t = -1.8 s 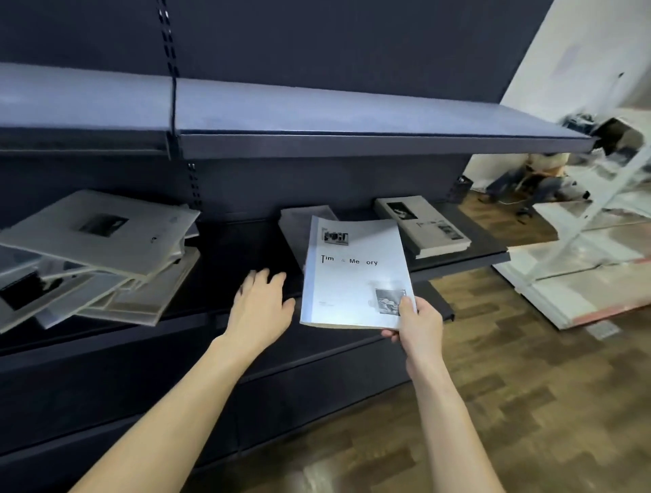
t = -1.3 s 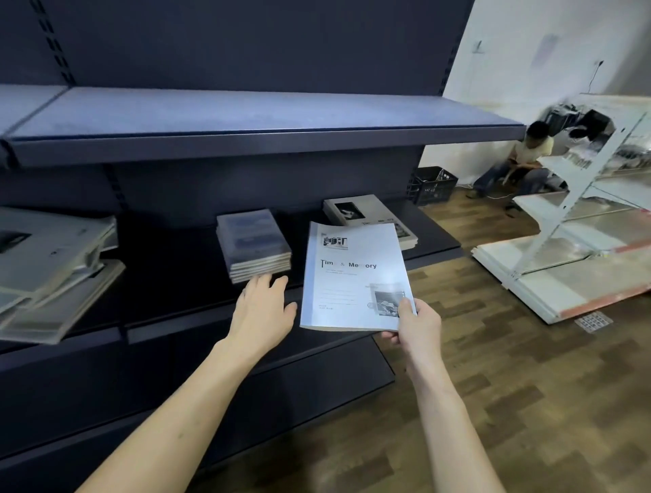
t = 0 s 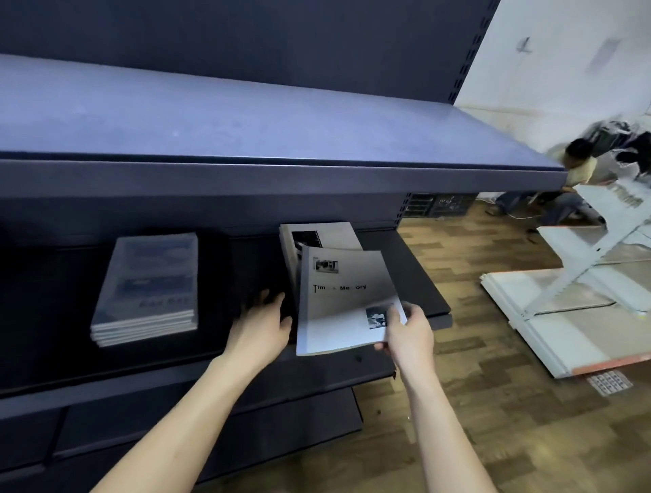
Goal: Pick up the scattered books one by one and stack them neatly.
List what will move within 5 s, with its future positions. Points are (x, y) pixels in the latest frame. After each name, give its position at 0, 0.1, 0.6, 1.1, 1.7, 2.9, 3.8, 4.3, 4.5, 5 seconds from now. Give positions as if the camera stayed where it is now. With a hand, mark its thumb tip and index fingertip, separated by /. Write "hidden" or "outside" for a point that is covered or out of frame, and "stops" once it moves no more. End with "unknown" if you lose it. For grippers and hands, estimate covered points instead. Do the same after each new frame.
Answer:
Time Memory notebook with two small photos: (348, 300) (347, 289) (326, 266) (327, 264) (332, 257) stops
left hand: (290, 315)/(281, 289) (292, 307)/(283, 283) (303, 281)/(290, 261) (314, 270)/(299, 250) (278, 283)/(259, 257) outside outside outside outside outside
right hand: (393, 306)/(396, 305) (384, 297)/(395, 292) (359, 284)/(384, 264) (357, 276)/(364, 263) (306, 276)/(309, 252) outside outside outside outside outside

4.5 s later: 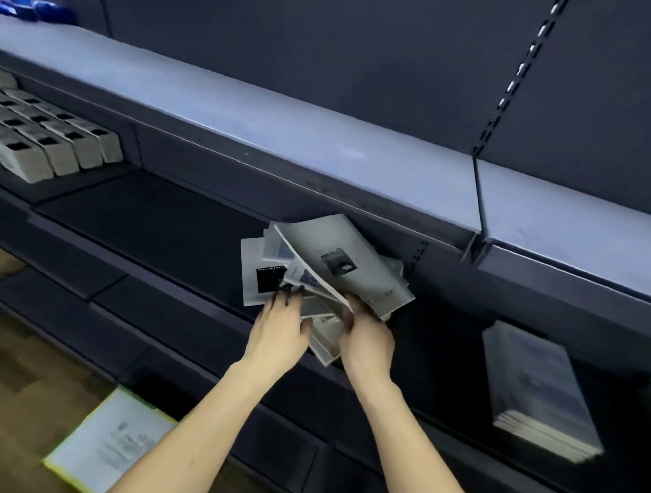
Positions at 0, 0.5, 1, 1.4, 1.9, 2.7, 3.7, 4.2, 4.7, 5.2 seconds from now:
Time Memory notebook with landscape photo: (344, 264) (336, 258) (324, 294) (332, 296) (424, 324) outside outside outside outside outside
left hand: (307, 314)/(302, 283) (335, 331)/(314, 274) (289, 353)/(328, 320) (297, 368)/(296, 285) (346, 342)/(352, 291) outside/(565, 439) outside outside outside outside
right hand: (349, 310)/(345, 288) (347, 289)/(343, 278) (364, 328)/(366, 332) (367, 328)/(365, 315) (452, 379)/(445, 369) outside outside outside outside outside

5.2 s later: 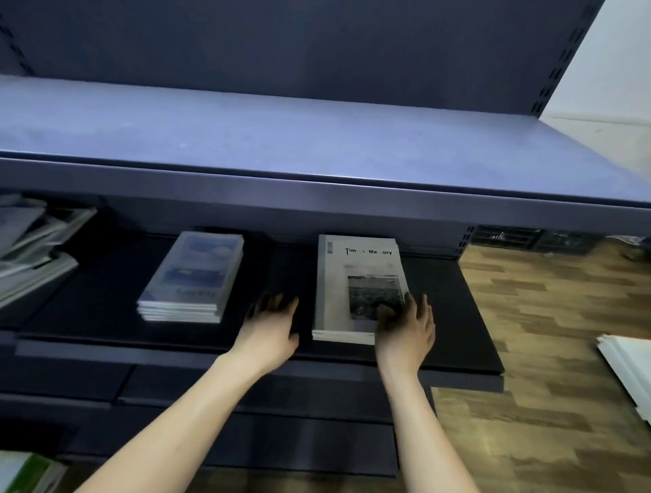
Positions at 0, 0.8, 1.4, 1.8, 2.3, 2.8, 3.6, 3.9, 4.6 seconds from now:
small notebook with purple lantern cover: outside outside outside outside outside outside outside outside (46, 232)
left hand: (299, 330)/(297, 289) (72, 351)/(45, 311) outside outside outside outside outside outside outside
right hand: (384, 307)/(409, 294) (100, 342)/(131, 303) outside outside outside outside outside outside (6, 260)/(25, 237)

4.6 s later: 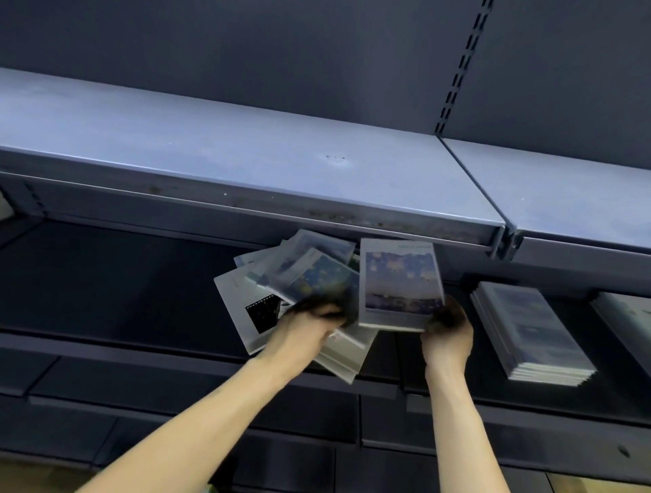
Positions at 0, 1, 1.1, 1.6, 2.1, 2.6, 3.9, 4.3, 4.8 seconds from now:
small notebook with purple lantern cover: (400, 284) (355, 305) (359, 305) (369, 299) (328, 289) (319, 311) (339, 276) (340, 270) (380, 305)
small notebook with frosted blue cover: (307, 252) (307, 252) (307, 252) (294, 266) (270, 276) hidden hidden hidden hidden
left hand: (329, 333)/(349, 316) (300, 321)/(310, 285) (301, 319)/(316, 284) (303, 297)/(288, 281) (275, 295)/(281, 287) (297, 308)/(291, 301) (317, 293)/(297, 257) (309, 283)/(303, 267) (358, 300)/(354, 281)
right hand: (434, 322)/(434, 297) (363, 333)/(370, 334) (364, 331)/(373, 329) (381, 330)/(379, 323) (342, 299)/(355, 293) (332, 329)/(349, 321) (334, 295)/(365, 274) (344, 290)/(358, 280) (393, 325)/(408, 307)

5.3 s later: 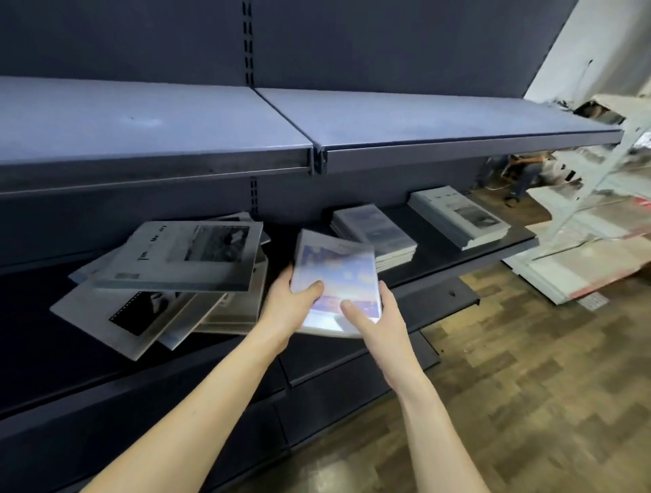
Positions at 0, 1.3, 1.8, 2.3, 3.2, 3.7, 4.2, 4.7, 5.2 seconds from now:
small notebook with purple lantern cover: (336, 282) (407, 243) (384, 218) (376, 224) stops
left hand: (322, 283)/(307, 269) (409, 256)/(397, 250) (399, 222)/(370, 221) (385, 230)/(367, 224) (393, 229)/(370, 221) (384, 259)/(361, 246) (356, 300)/(328, 293) (282, 359)/(249, 351) (212, 366)/(183, 349)
right hand: (341, 302)/(365, 275) (433, 276)/(436, 239) (410, 245)/(409, 205) (399, 251)/(403, 209) (394, 252)/(399, 210) (404, 254)/(395, 225) (375, 293)/(355, 272) (310, 354)/(288, 324) (240, 367)/(230, 315)

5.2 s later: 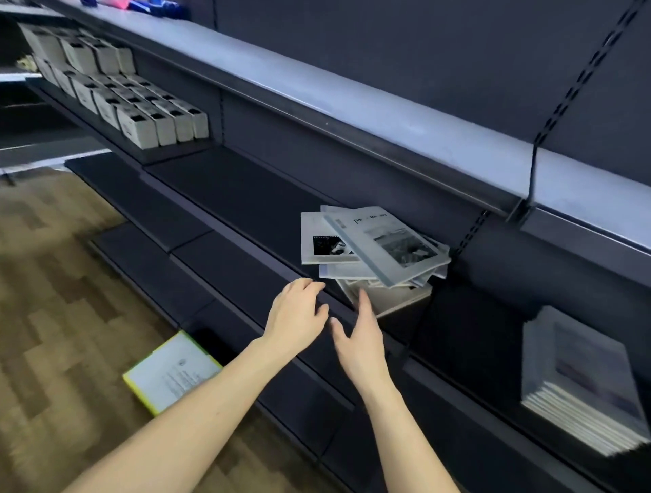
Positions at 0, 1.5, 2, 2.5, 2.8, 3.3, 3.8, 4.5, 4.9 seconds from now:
Time Memory notebook with landscape photo: (387, 243) (395, 267) (382, 282) (381, 252) (395, 262) (433, 271) (402, 261) (381, 273) (375, 276)
white notebook with black photo: (325, 240) (325, 240) (325, 240) (325, 240) (325, 240) (344, 236) (358, 293) (333, 256) hidden
left hand: (324, 299)/(322, 276) (325, 259)/(340, 246) (324, 260)/(341, 244) (337, 259)/(346, 242) (347, 264)/(353, 238) (357, 260)/(373, 245) (334, 258)/(344, 257) (344, 227)/(345, 227) (340, 254)/(357, 240)
right hand: (335, 318)/(362, 285) (360, 247)/(361, 249) (359, 256)/(362, 237) (371, 233)/(392, 225) (401, 263)/(434, 286) (451, 292)/(450, 295) (433, 281)/(423, 284) (407, 293)/(410, 289) (394, 293)/(403, 283)

